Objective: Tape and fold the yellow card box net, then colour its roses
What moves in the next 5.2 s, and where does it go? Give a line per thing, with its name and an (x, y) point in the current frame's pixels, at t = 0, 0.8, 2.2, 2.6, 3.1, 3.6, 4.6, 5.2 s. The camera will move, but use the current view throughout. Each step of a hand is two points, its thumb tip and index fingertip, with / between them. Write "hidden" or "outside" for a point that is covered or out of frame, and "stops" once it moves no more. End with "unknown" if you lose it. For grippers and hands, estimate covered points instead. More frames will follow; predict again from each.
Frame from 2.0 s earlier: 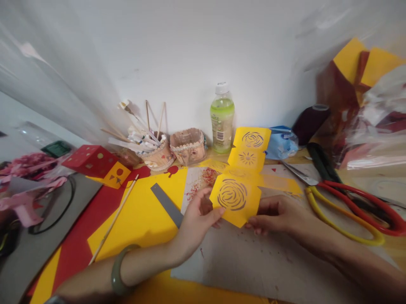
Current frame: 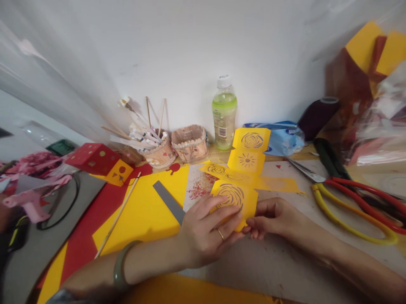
yellow card box net with rose cut-outs: (241, 178) (241, 179) (240, 177) (239, 177) (239, 177) (239, 177) (237, 181) (234, 187)
left hand: (242, 232)/(243, 217) (244, 235)/(242, 219) (244, 236)/(241, 219) (242, 234)/(241, 218) (243, 235)/(240, 218) (242, 230)/(240, 217) (223, 202)/(224, 206) (176, 155)/(178, 156)
right hand: (243, 226)/(243, 229) (239, 221)/(242, 229) (240, 221)/(242, 229) (242, 223)/(242, 231) (241, 223)/(241, 230) (240, 222)/(242, 231) (233, 226)/(236, 237) (236, 236)/(250, 257)

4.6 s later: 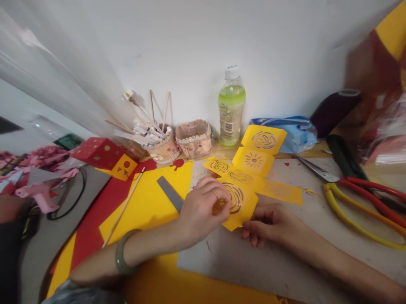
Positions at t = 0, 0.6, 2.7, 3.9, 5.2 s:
yellow card box net with rose cut-outs: (244, 178) (240, 184) (241, 188) (242, 180) (258, 191)
left hand: (228, 199)/(230, 204) (180, 151)/(182, 152) (229, 208)/(233, 189) (237, 201)/(237, 192) (232, 216)/(243, 186)
right hand: (238, 224)/(242, 235) (241, 235)/(256, 256) (287, 168)/(276, 157) (282, 168)/(272, 162) (269, 189)/(256, 161)

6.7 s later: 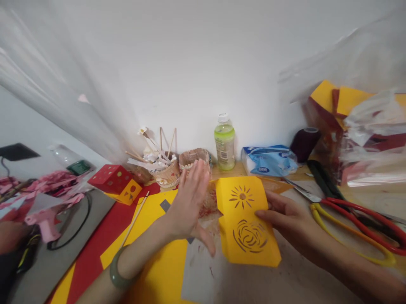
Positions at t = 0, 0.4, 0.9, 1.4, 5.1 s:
yellow card box net with rose cut-outs: (246, 215) (223, 194) (225, 193) (230, 200) (244, 239)
left hand: (225, 256)/(222, 182) (207, 189)/(214, 183) (206, 185)/(211, 182) (211, 189)/(215, 189) unknown
right hand: (255, 211)/(239, 190) (270, 191)/(253, 185) (252, 200)/(243, 199) (259, 194)/(250, 190) unknown

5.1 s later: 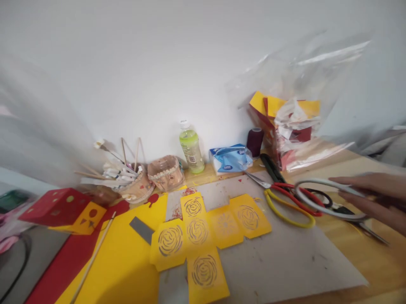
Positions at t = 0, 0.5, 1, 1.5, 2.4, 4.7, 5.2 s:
white tape roll: hidden (224, 178) (239, 180) (260, 177) (241, 195) (195, 206) hidden
scissors with red and yellow handles: (284, 198) (284, 198) (284, 198) (284, 198) (284, 198) hidden (290, 233)

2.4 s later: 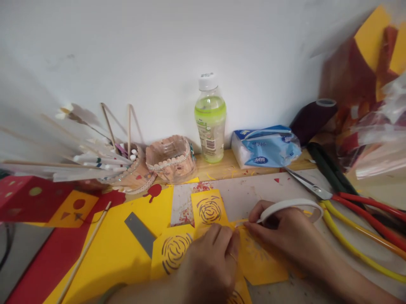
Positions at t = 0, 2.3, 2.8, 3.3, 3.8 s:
white tape roll: (291, 212) (227, 248) hidden hidden hidden
scissors with red and yellow handles: (346, 209) hidden (404, 302) outside outside
left hand: (235, 240)/(237, 240) (247, 245)/(248, 245) (263, 274)/(262, 246) unknown

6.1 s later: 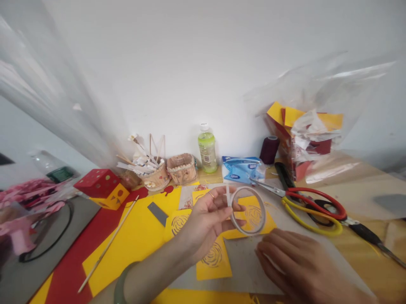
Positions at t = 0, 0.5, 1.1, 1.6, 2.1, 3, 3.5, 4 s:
white tape roll: (247, 211) (280, 216) (260, 186) (248, 192) (248, 194) (251, 196) (258, 196) (258, 200)
left hand: (237, 207)/(233, 192) (245, 204)/(244, 208) (215, 206)/(220, 204) (215, 214)/(218, 217) (214, 214)/(220, 217) (214, 215)/(220, 210) stops
right hand: (267, 248)/(261, 254) (242, 230)/(239, 192) (232, 191)/(235, 194) (227, 203)/(232, 207) (225, 204)/(231, 207) (230, 205)/(233, 209) (237, 202)/(240, 205) (239, 204)/(240, 207)

